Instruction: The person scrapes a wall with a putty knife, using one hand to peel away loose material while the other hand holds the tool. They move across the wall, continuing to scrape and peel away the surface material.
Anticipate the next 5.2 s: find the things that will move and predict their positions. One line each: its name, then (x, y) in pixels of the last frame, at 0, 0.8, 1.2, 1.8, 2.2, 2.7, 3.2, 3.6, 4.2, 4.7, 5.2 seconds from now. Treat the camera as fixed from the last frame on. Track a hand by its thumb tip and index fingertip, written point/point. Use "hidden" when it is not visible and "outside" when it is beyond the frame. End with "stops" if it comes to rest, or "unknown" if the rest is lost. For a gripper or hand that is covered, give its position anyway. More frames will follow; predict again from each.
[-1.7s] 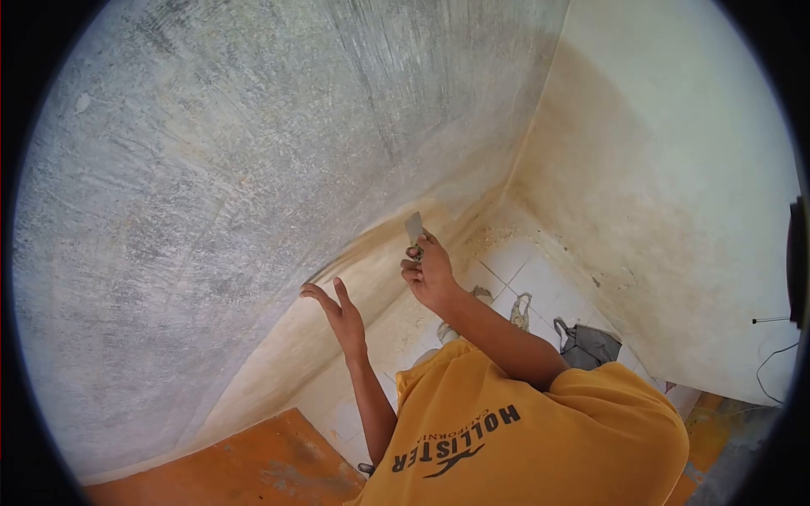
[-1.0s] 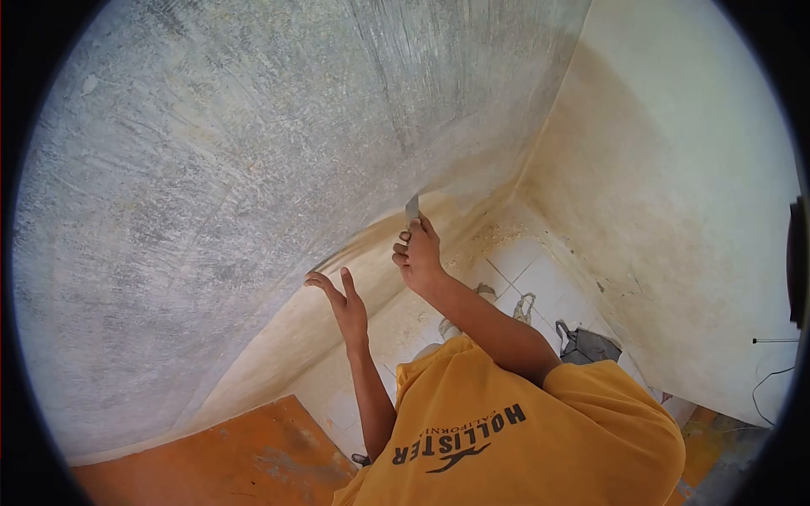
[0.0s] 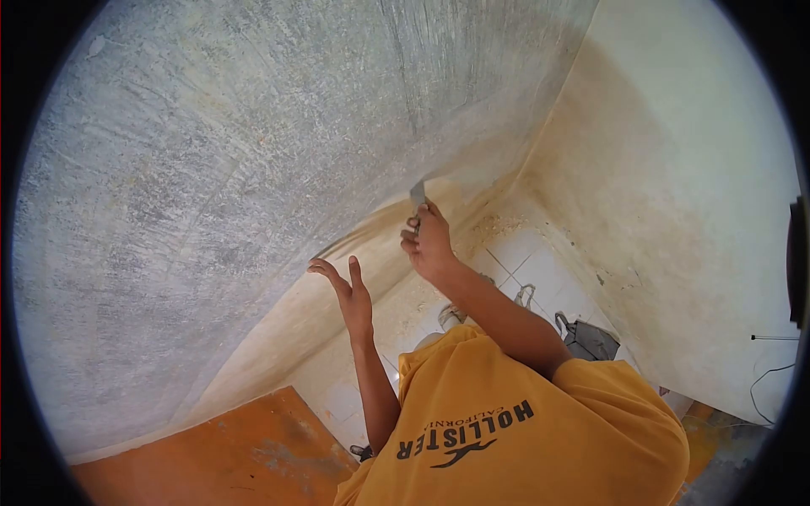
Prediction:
metal putty knife: (420, 204) (423, 203) (417, 205) (429, 200) (425, 199) (434, 197) (431, 200) (435, 199) (534, 231) (542, 194) (469, 178)
right hand: (419, 209)/(413, 199) (424, 206)/(421, 196) (421, 210)/(416, 198) (426, 207)/(422, 200) (429, 202)/(424, 192) (435, 196)/(430, 187) (434, 202)/(428, 194) (436, 198)/(433, 195) (528, 223)/(523, 221) (542, 195)/(531, 192) (471, 185)/(458, 178)

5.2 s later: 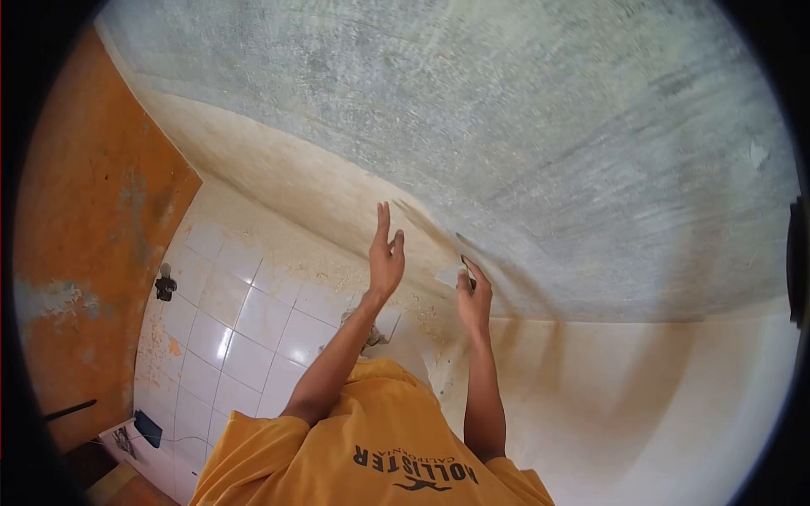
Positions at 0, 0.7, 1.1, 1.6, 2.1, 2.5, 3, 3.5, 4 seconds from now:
metal putty knife: (467, 269) (453, 253) stops
right hand: (461, 273)/(463, 259) (455, 265)/(457, 248) (454, 260)/(457, 243) (454, 261)/(456, 243) (452, 263)/(455, 245) (451, 262)/(451, 246) (455, 265)/(457, 250) (449, 260)/(449, 247) (450, 258)/(451, 242)

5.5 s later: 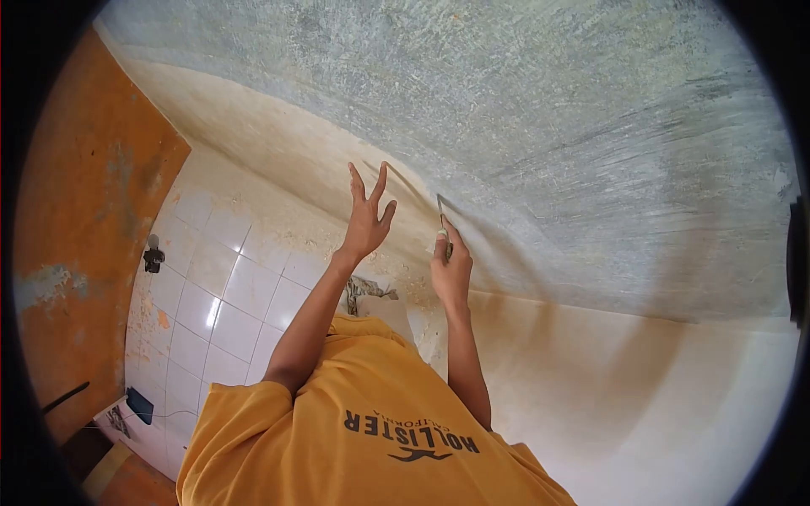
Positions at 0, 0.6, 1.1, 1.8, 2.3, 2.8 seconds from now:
right hand: (443, 234)/(446, 215) (432, 232)/(434, 214) (442, 237)/(445, 221) (447, 240)/(450, 225) stops

